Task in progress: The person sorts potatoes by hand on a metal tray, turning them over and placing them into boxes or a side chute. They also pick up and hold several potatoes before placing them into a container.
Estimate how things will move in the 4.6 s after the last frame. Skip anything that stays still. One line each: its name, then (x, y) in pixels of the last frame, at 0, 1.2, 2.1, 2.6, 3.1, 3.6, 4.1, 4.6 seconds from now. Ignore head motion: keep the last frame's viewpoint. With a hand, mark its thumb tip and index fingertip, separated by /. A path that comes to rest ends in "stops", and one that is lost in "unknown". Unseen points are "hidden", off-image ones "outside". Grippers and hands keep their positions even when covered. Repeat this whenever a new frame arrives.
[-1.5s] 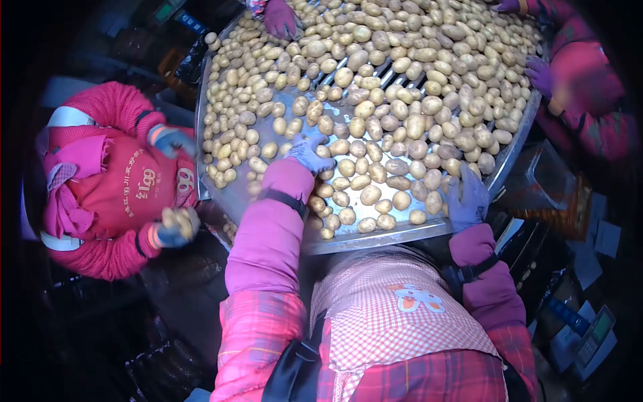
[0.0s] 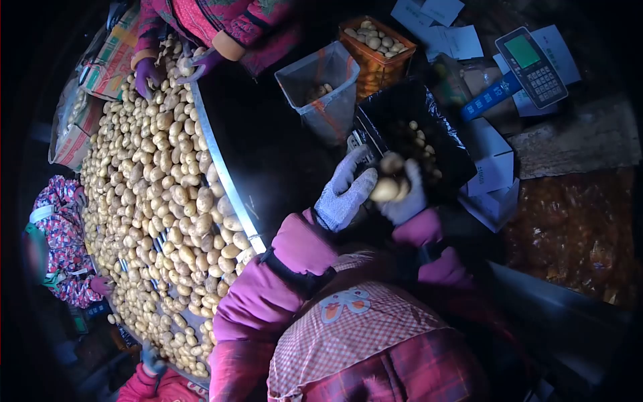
long pale potato: hidden (247, 279) (247, 279) (244, 284) (223, 286) (329, 207) (356, 198) (386, 216)
long tan potato: hidden hidden (204, 339) (203, 324) (216, 320) (319, 229) (351, 215) (380, 231)
left hand: (366, 178)/(362, 151) (248, 340)/(231, 331) (215, 348)/(203, 343) (211, 332)/(194, 328) (210, 336)/(202, 314) (239, 319)/(220, 311) (236, 313)/(218, 309) (237, 313)/(219, 309)
right hand: (411, 166)/(388, 163) (317, 202)/(316, 196) (228, 265)/(222, 257) (243, 302)/(226, 287) (212, 296)/(209, 296) (327, 203)/(313, 210) (357, 191)/(348, 201) (386, 207)/(377, 217)

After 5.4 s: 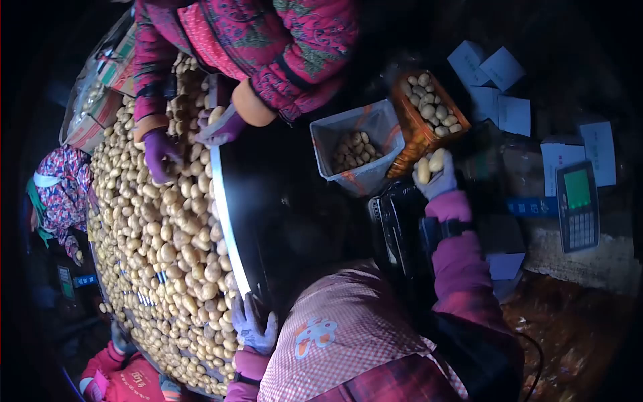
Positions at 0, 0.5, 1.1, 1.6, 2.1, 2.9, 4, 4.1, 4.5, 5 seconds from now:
long pale potato: (437, 160) (453, 124) hidden hidden hidden hidden hidden hidden hidden hidden
long tan potato: (423, 170) (441, 129) hidden hidden hidden hidden hidden hidden hidden hidden
left hand: (272, 316)/(246, 296) (274, 305)/(242, 285) (267, 307)/(239, 291) (217, 356)/(201, 350) (229, 375)/(211, 368) (229, 374)/(213, 368) (230, 372)/(214, 365) (230, 371)/(216, 365) (230, 370)/(213, 362) (189, 362)/(174, 356)
right hand: (449, 155)/(432, 154) (446, 134)/(442, 139) (295, 198)/(290, 187) (218, 290)/(203, 280) (218, 290)/(203, 277) (226, 291)/(216, 282) (219, 290)/(218, 281) stops

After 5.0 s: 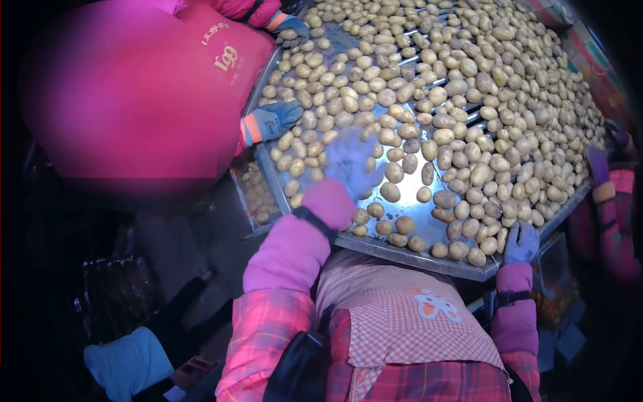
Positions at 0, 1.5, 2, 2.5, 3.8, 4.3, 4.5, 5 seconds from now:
long blemished potato: hidden hidden (382, 144) (465, 254) (448, 257) (454, 260) stops
left hand: (384, 173)/(377, 143) (415, 118)/(409, 104) (374, 135)/(390, 133) (380, 195)/(382, 169) (375, 209)/(370, 177) (362, 160)/(357, 139) (356, 137)/(342, 113) (331, 153)/(333, 142)
right hand: (516, 225)/(519, 222) (517, 225)/(521, 225) (516, 227)/(521, 226) (472, 237)/(460, 225) (456, 230)/(439, 226) (469, 234)/(451, 231) stops

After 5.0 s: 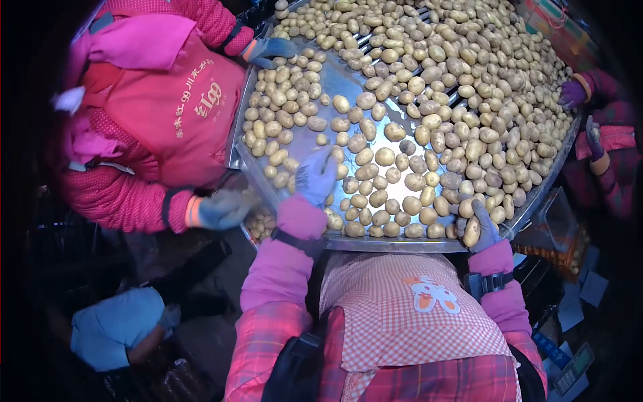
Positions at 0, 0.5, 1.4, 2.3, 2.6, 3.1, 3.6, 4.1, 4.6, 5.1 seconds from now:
long blemished potato: (471, 231) (475, 233) (464, 209) (543, 292) (525, 320) (501, 320) hidden hidden hidden hidden
round tan potato: (467, 208) (473, 209) (474, 189) (552, 282) (534, 316) hidden hidden hidden hidden hidden
round pinkish potato: hidden hidden (438, 194) (544, 279) hidden hidden hidden hidden hidden hidden
oval yellow potato: hidden (356, 111) (437, 172) (553, 270) (530, 309) hidden hidden hidden hidden hidden
left hand: (329, 157)/(329, 147) (374, 140)/(363, 116) (435, 176)/(444, 172) (517, 247)/(530, 229) (502, 246)/(511, 227) (506, 246)/(513, 228) (485, 239)/(492, 216) (380, 210)/(370, 187) (372, 161)/(371, 147) (410, 179)/(411, 164)
right hand: (478, 202)/(459, 206) (485, 200)/(466, 203) (461, 197)/(465, 179) (558, 285)/(557, 271) (535, 318)/(535, 313) (511, 313)/(509, 314) (544, 277)/(544, 274) (508, 216)/(515, 204) (506, 217)/(513, 206) (493, 218)/(485, 206)

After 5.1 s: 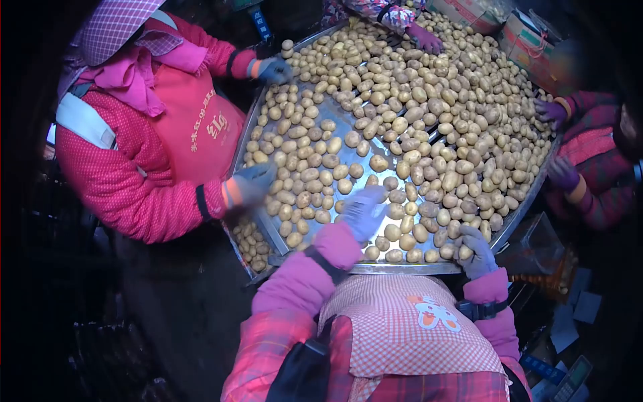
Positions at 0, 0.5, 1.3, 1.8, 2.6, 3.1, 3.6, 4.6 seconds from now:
small yellow potato: (464, 251) (475, 253) (469, 261) (482, 272) hidden hidden hidden hidden
oval tan potato: (379, 163) (379, 163) (406, 170) (502, 252) hidden hidden hidden hidden
left hand: (388, 206)/(389, 193) (367, 145)/(361, 132) (411, 172)/(408, 176) (503, 264)/(496, 239) (419, 275)/(422, 250) (360, 247)/(352, 222) (350, 244)/(348, 237) (355, 224)/(341, 203)
right hand: (466, 239)/(459, 230) (481, 233)/(472, 233) (468, 249)/(466, 232) (494, 261)/(488, 250) (522, 274)/(529, 269) (423, 259)/(423, 242) (367, 219)/(361, 204) (490, 246)/(476, 239)

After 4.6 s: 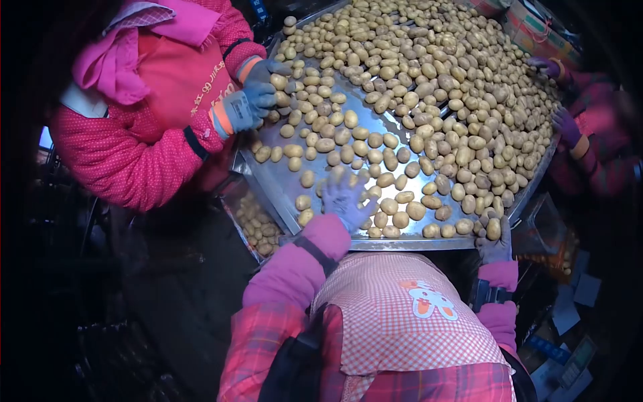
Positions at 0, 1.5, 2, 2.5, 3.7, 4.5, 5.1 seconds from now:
handful of yellow potatoes: (491, 228) (490, 211) (486, 227) hidden (469, 224) (472, 212) (469, 210)
left hand: (371, 199)/(356, 176) (359, 213)/(353, 194) (458, 233)/(463, 219) (461, 232)/(462, 214) (376, 214)/(367, 189) (373, 213)/(363, 191) (373, 213)/(361, 194)
right hand: (507, 220)/(492, 213) (484, 202)/(482, 195) (482, 218)/(480, 210) (476, 229)/(474, 220) (465, 235)/(470, 220) (464, 218)/(476, 205) (461, 215)/(472, 202)

